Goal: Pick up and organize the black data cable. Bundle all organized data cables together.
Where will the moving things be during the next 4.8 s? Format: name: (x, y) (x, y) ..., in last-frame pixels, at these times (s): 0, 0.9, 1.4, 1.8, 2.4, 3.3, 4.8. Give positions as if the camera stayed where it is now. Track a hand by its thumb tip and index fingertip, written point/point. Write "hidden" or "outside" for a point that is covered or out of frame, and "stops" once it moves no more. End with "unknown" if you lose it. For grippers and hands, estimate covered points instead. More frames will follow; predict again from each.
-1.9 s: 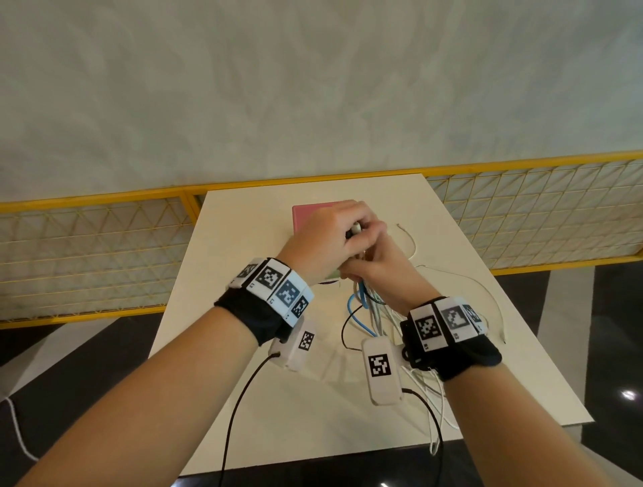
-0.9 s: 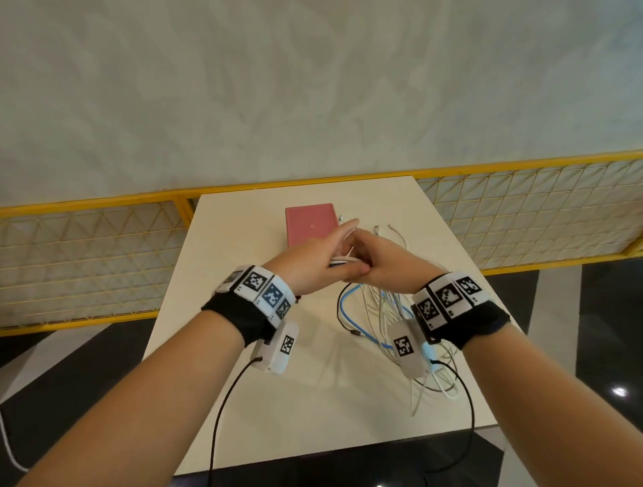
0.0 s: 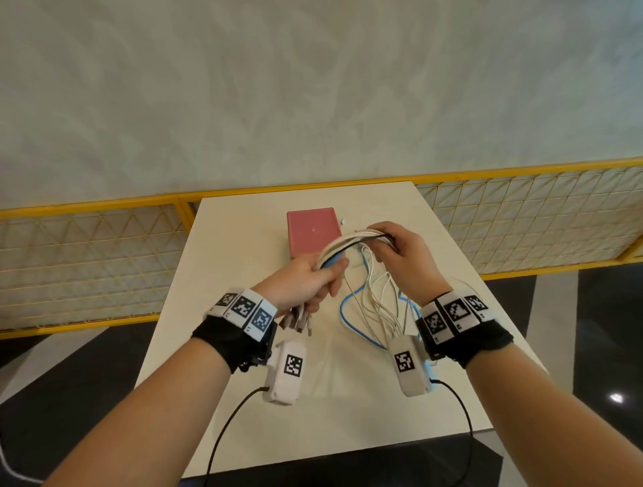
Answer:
bundle of white, blue and black data cables: (352, 241) (334, 253) (329, 246) (320, 235) (303, 224) (334, 240) (335, 233)
left hand: (348, 259)/(338, 289) (350, 236)/(368, 242) (341, 225)/(362, 229) (318, 198)/(325, 227) (288, 179)/(300, 199) (356, 248)/(354, 246) (354, 235)/(356, 233)
right hand: (368, 238)/(363, 238) (333, 290)/(327, 278) (330, 282)/(324, 271) (355, 279)/(341, 268) (336, 264)/(331, 272) (361, 241)/(356, 237) (344, 217)/(338, 220)

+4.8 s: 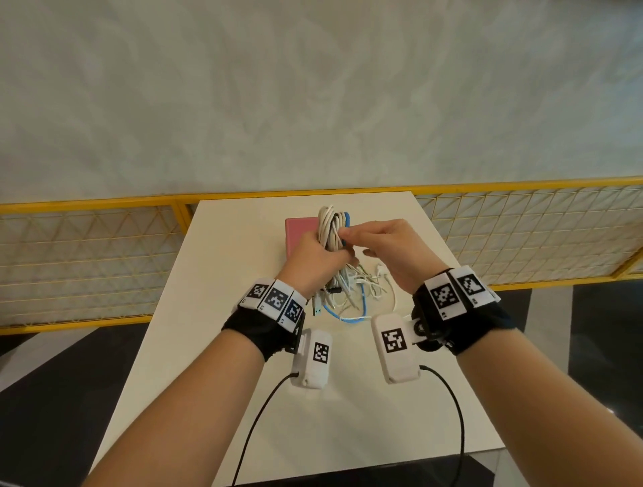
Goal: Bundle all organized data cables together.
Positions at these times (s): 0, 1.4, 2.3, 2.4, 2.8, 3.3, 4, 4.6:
bundle of white, blue and black data cables: (334, 246) (282, 211) (310, 250) (308, 247) (296, 244) (305, 248) (302, 231) (312, 259)
left hand: (354, 248)/(356, 246) (307, 165)/(290, 209) (329, 258)/(323, 255) (323, 249)/(325, 246) (323, 234)/(318, 241) (337, 233)/(326, 241) (321, 206)/(326, 224) (344, 241)/(325, 268)
right hand: (343, 231)/(337, 233) (309, 280)/(308, 294) (334, 258)/(337, 246) (335, 250)/(339, 257) (339, 244)/(338, 251) (359, 227)/(333, 228) (338, 307)/(327, 288) (347, 274)/(338, 266)

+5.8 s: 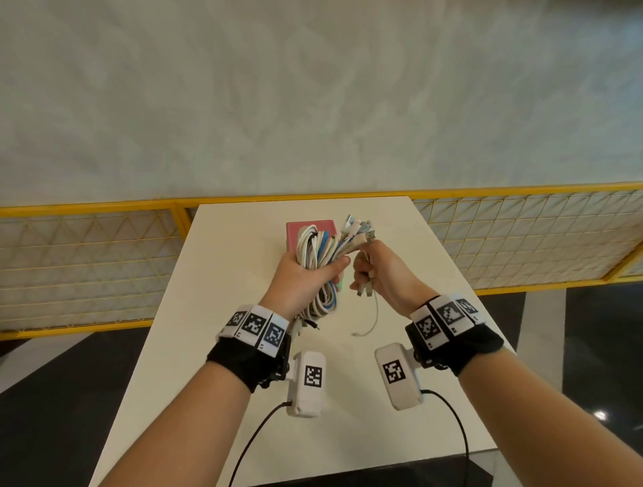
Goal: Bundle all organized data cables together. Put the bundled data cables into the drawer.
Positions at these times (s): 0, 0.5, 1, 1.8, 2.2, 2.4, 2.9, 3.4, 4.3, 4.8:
bundle of white, blue and black data cables: (320, 266) (323, 256) (309, 242) (308, 265) (309, 273) (311, 277) (307, 267) (315, 259) (286, 252) (308, 262)
left hand: (345, 256)/(341, 265) (346, 264)/(342, 245) (336, 235)/(330, 232) (338, 265)/(327, 253) (331, 281)/(330, 272) (333, 285)/(332, 277) (332, 269)/(328, 263) (335, 265)/(321, 231) (296, 257)/(291, 250) (309, 276)/(303, 266)
right hand: (360, 246)/(351, 258) (347, 245)/(318, 247) (337, 272)/(329, 310) (334, 275)/(328, 239) (354, 245)/(348, 215) (361, 239)/(375, 189) (346, 245)/(338, 240) (336, 252)/(325, 241) (347, 270)/(356, 242) (320, 287)/(336, 280)

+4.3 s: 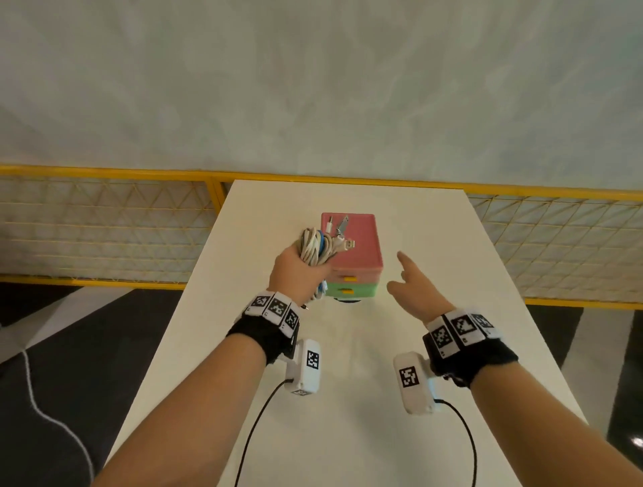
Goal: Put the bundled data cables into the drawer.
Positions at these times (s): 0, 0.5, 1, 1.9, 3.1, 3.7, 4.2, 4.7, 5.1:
bundle of white, blue and black data cables: (318, 256) (341, 265) (342, 267) (350, 302) (355, 297) (357, 295) (354, 304) (350, 301) (350, 297)
green plastic drawer with yellow handle: (351, 290) (358, 289) (353, 304) (356, 325) (361, 327) (361, 327) (361, 327) (366, 330) (366, 330)
left hand: (329, 263)/(324, 255) (341, 281)/(335, 268) (339, 286)/(331, 270) (340, 307)/(340, 294) (354, 314)/(341, 300) (348, 304)/(337, 300) (355, 311)/(355, 303) (369, 324)/(363, 306) (373, 322)/(366, 322)
right hand: (386, 284)/(400, 251) (351, 290)/(370, 282) (364, 311)/(385, 306) (373, 322)/(386, 279) (364, 322)/(360, 286) (362, 321)/(360, 286) (375, 334)/(364, 308) (377, 324)/(375, 293) (374, 324)/(363, 295)

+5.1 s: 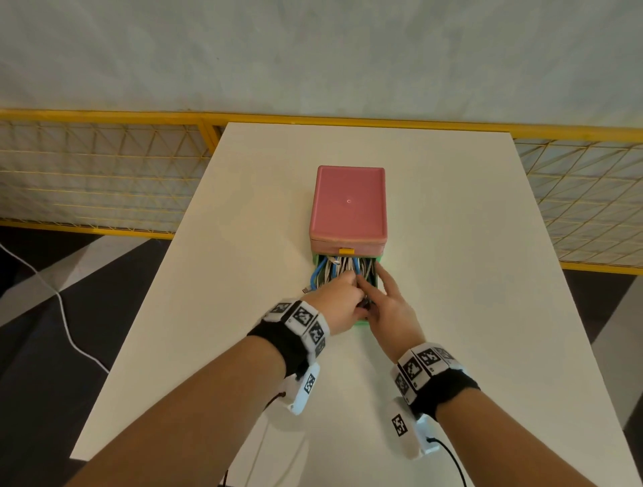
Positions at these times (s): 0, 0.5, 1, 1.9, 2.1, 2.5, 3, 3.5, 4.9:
green plastic drawer with yellow handle: (359, 313) (352, 312) (344, 314) (344, 314) (344, 314) (344, 314) (344, 314) (344, 314) (337, 292)
left hand: (368, 305)/(361, 302) (338, 294)/(353, 276) (343, 299)/(354, 279) (342, 301)/(348, 301) (336, 299)/(339, 303) (319, 268)/(336, 249) (318, 297)/(338, 268) (318, 300)/(324, 273) (295, 246)/(328, 214)
right hand: (370, 305)/(359, 270) (374, 306)/(375, 266) (369, 321)/(357, 303) (359, 305)/(358, 305) (367, 311)/(364, 314) (363, 307)/(352, 302) (361, 310)/(349, 289) (367, 306)/(343, 277) (351, 289)/(342, 273)

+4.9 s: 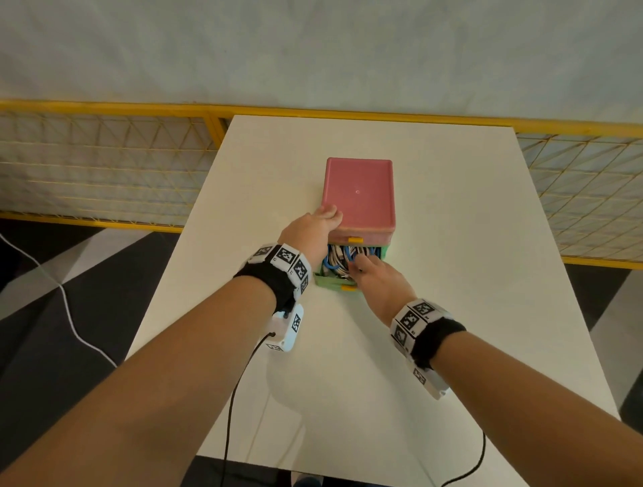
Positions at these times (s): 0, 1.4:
bundle of white, blue and black data cables: (347, 261) (360, 251)
green plastic drawer with yellow handle: (347, 280) (356, 258)
right hand: (361, 277)/(351, 262) (358, 263)/(393, 234)

